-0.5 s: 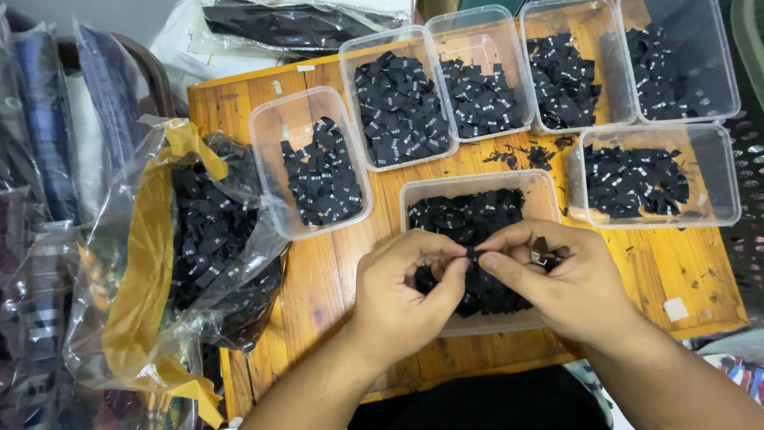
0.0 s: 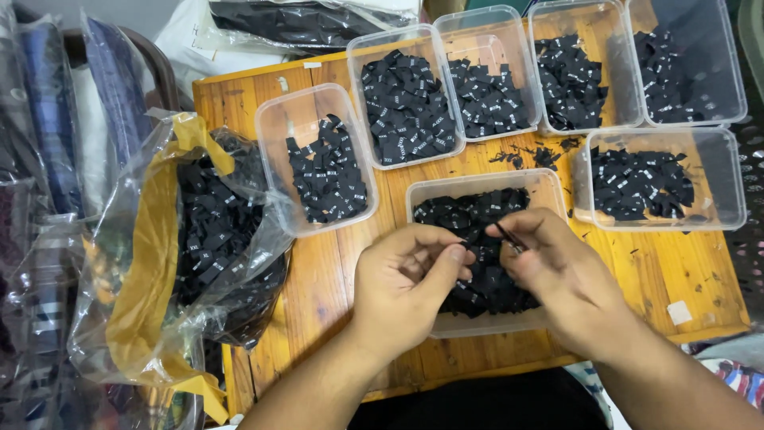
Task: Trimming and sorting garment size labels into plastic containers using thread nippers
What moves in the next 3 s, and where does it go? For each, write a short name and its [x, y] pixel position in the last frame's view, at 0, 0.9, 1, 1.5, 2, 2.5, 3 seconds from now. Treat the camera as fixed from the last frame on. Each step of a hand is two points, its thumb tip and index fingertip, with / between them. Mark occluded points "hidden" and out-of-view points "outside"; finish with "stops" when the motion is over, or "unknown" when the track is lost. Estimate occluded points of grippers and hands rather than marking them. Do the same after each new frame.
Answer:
black thread nippers: [511, 239] [496, 263] [496, 264] [493, 268] [491, 267] [490, 266] [496, 258]
right hand: [522, 254]/[501, 229] [502, 284]/[489, 258] [501, 287]/[488, 258] [499, 287]/[488, 275] [498, 287]/[485, 276] [498, 285]/[485, 276] [511, 275]/[499, 275]

